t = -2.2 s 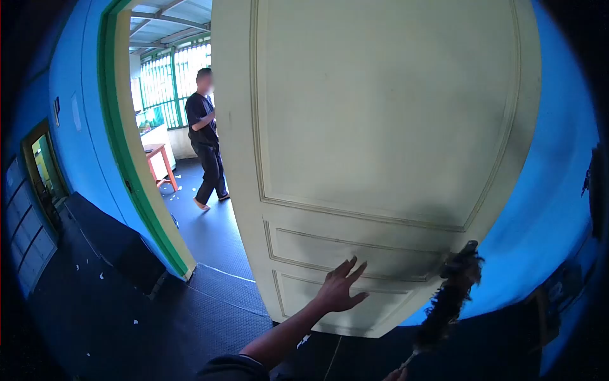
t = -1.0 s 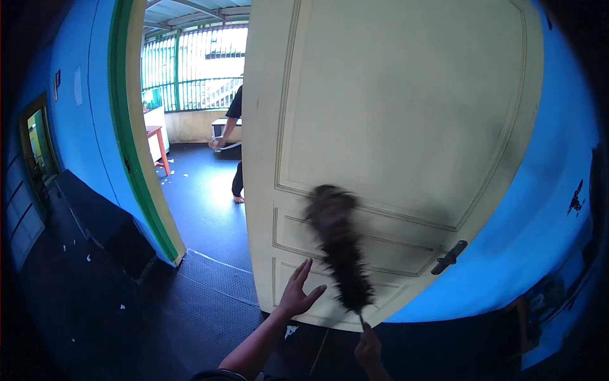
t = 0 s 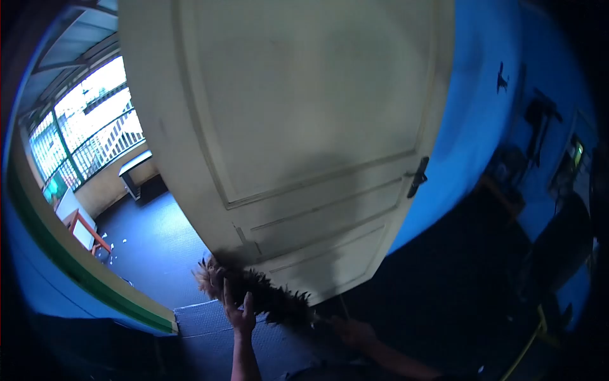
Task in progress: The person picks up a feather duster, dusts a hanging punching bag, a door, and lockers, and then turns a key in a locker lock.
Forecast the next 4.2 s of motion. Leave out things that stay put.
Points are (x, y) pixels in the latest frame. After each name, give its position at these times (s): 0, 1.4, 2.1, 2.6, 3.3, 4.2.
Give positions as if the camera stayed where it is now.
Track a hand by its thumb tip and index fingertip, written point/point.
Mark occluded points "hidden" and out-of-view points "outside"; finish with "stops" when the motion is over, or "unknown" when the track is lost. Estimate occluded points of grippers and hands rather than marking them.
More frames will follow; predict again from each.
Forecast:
feather duster: (262, 295) (373, 258) (300, 284) (270, 301) (361, 267) (385, 279)
left hand: (250, 296)/(227, 279) (370, 273)/(358, 250) (310, 298)/(283, 285) (280, 305)/(255, 292) (295, 328)/(279, 310) (348, 278)/(357, 260)
right hand: (339, 333)/(333, 321) (407, 315)/(405, 313) (366, 331)/(363, 326) (346, 324)/(339, 318) (398, 320)/(398, 313) (372, 317)/(370, 318)

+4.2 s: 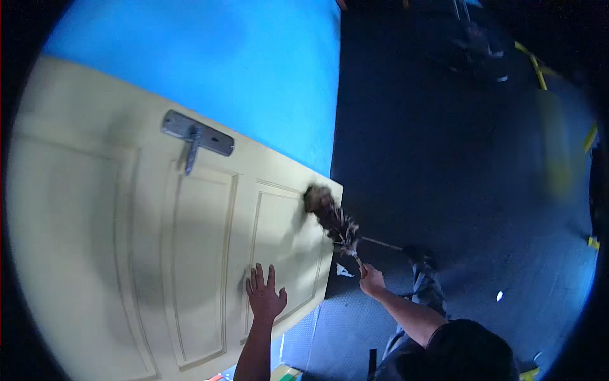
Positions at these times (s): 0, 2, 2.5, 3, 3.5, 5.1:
feather duster: (333, 219) (305, 335) (286, 281) (306, 280) (306, 299) (344, 204)
left hand: (283, 292)/(270, 268) (290, 310)/(278, 300) (265, 310)/(252, 293) (262, 273)/(261, 248) (275, 267)/(275, 249) (280, 266)/(279, 247)
right hand: (362, 270)/(363, 269) (329, 363)/(328, 366) (266, 344)/(266, 342) (278, 324)/(283, 323) (280, 334)/(283, 335) (325, 246)/(325, 246)

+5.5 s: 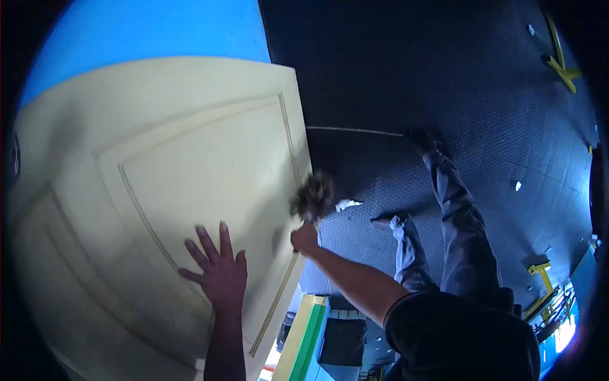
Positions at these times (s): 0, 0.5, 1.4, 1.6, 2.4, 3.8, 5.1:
feather duster: (313, 198) (323, 235) (309, 329) (397, 262) hidden hidden hidden
left hand: (240, 254)/(220, 226) (263, 302)/(244, 283) (299, 343)/(283, 323) (316, 326)/(303, 314) unknown
right hand: (294, 243)/(297, 237) (311, 270)/(313, 270) (362, 299)/(362, 290) (463, 263)/(462, 245) unknown

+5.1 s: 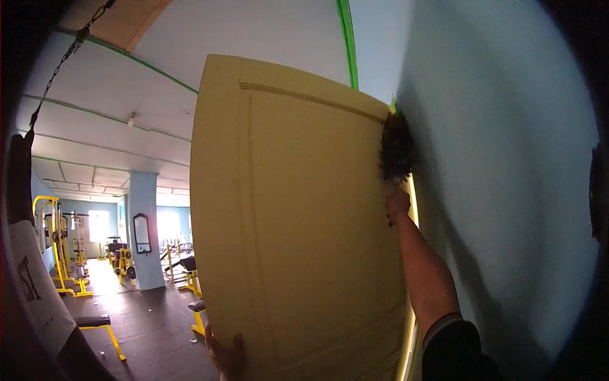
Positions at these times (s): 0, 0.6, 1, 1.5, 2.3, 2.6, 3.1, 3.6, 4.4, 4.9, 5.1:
feather duster: (397, 152) (383, 194) (204, 242) (399, 241) (372, 284) (277, 319) (268, 352) (373, 341) (402, 356) (340, 379) (405, 355)
cream panelled door: (309, 257) (300, 255) (309, 257) (310, 258) (310, 268) (313, 268) (315, 277) (310, 275) (315, 283) (318, 287) (312, 289)
left hand: (237, 339)/(208, 325) (228, 321)/(206, 310) (226, 313)/(208, 303) (225, 311)/(212, 304) (224, 312)/(212, 304) (224, 312)/(215, 306) (223, 314)/(218, 308) (252, 366)/(230, 360) (254, 362)/(233, 355) stops
right hand: (382, 196)/(389, 188) (353, 251)/(356, 246) (275, 322)/(268, 296) (374, 303)/(377, 292) (360, 365)/(365, 348) outside/(324, 379) outside outside outside outside outside

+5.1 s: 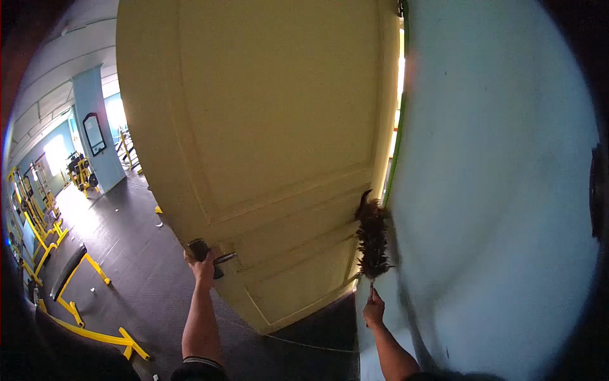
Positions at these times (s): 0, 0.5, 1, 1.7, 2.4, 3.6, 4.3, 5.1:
feather duster: (372, 240) (267, 299) (280, 311) (377, 236) (363, 273) (310, 313) (328, 289) (303, 278)
cream panelled door: (266, 148) (266, 149) (274, 145) (274, 145) (274, 145) (274, 145) (274, 145) (274, 163)
left hand: (211, 254)/(190, 247) (211, 260)/(192, 263) (224, 292)/(214, 297) (286, 291)/(274, 263) (277, 307)/(266, 282) (259, 321)/(243, 300) (250, 320)/(229, 297) (240, 310)/(213, 294)
right hand: (365, 304)/(366, 293) (325, 353)/(320, 343) (331, 351)/(327, 344) (368, 288)/(372, 278) (344, 300)/(346, 296) (319, 325)/(322, 325) (332, 316)/(334, 315) (345, 290)/(346, 287)

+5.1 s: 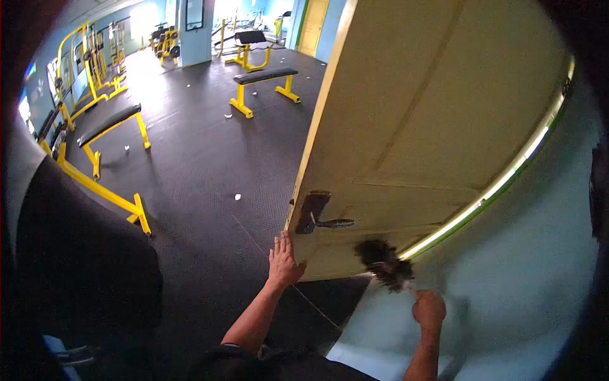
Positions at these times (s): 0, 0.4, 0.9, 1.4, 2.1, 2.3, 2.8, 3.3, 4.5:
feather duster: (386, 266) (343, 264) (313, 277) (275, 246) (276, 278) (260, 268) (256, 311) (223, 332) (93, 328)
cream panelled door: (423, 138) (432, 135) (431, 125) (418, 148) (365, 226) stops
left hand: (304, 262)/(285, 232) (303, 256)/(282, 229) (293, 259)/(282, 243) (269, 283)/(255, 271) unknown
right hand: (417, 301)/(419, 297) (415, 271)/(410, 269) (367, 280)/(358, 274) (339, 289)/(333, 278) (301, 283)/(301, 280) (290, 292)/(290, 290) (283, 337)/(287, 340) (289, 344)/(287, 339) (130, 359)/(136, 357)

